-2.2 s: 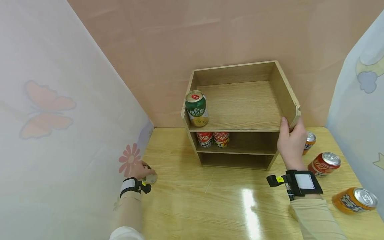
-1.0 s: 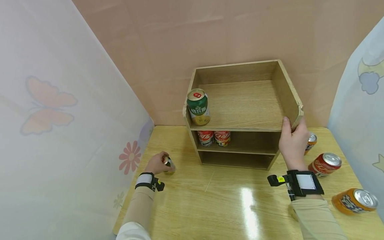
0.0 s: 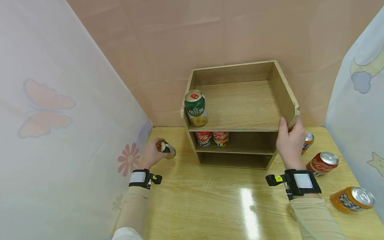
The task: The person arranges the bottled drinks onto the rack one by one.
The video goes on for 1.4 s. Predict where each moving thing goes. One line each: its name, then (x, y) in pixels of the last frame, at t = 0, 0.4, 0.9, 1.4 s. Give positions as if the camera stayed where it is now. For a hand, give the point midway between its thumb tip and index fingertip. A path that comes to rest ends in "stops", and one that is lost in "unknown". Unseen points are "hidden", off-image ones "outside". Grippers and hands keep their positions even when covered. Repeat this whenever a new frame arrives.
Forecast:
green and gold drink can: (167, 149) (163, 134) (153, 108) (171, 92)
left hand: (169, 148) (166, 131) (156, 105) (173, 92)

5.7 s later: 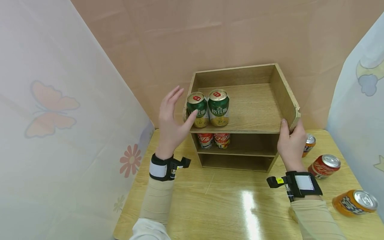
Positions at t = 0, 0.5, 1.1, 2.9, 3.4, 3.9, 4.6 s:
green and gold drink can: hidden (292, 214) (292, 214) (300, 210) hidden hidden (291, 176)
left hand: (193, 99) (193, 122) (193, 130) stops
right hand: (292, 115) (292, 115) (292, 116) (306, 210) unknown

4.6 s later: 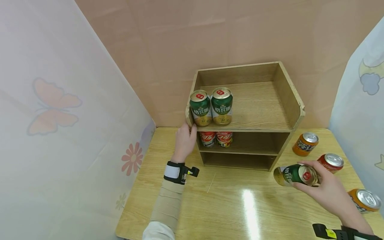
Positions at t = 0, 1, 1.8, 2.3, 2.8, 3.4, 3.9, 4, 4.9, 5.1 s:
green and gold drink can: (295, 175) (283, 142) (264, 114) (253, 110) (250, 108) (245, 108) stops
right hand: (301, 175) (292, 146) (270, 112) (261, 104) (256, 101) (249, 98) (248, 97) (248, 97) (280, 101) (299, 103)

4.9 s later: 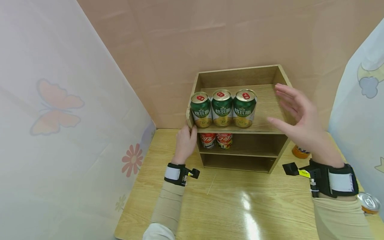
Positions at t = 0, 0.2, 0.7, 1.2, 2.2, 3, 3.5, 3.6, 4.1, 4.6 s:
right hand: (279, 103) (298, 105) (343, 106) (350, 123) (344, 152) (338, 164) (338, 164) (338, 165) (338, 166) (336, 168)

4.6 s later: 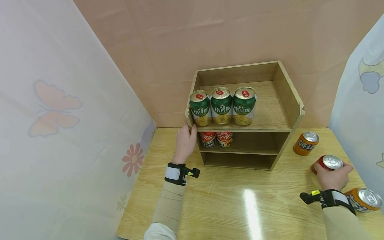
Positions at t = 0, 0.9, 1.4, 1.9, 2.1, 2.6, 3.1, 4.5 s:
red Coca-Cola can: (327, 165) (324, 159) (325, 158) (327, 152) (329, 149) (329, 147) (321, 148) (264, 150)
right hand: (338, 165) (334, 158) (335, 158) (336, 150) (336, 146) (337, 143) (331, 147) (271, 151)

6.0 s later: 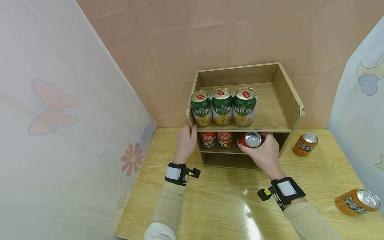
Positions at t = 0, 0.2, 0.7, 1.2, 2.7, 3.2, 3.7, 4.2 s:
right hand: (253, 139) (252, 136) (248, 131) (247, 131) (248, 133) (263, 149) (320, 152) (374, 163)

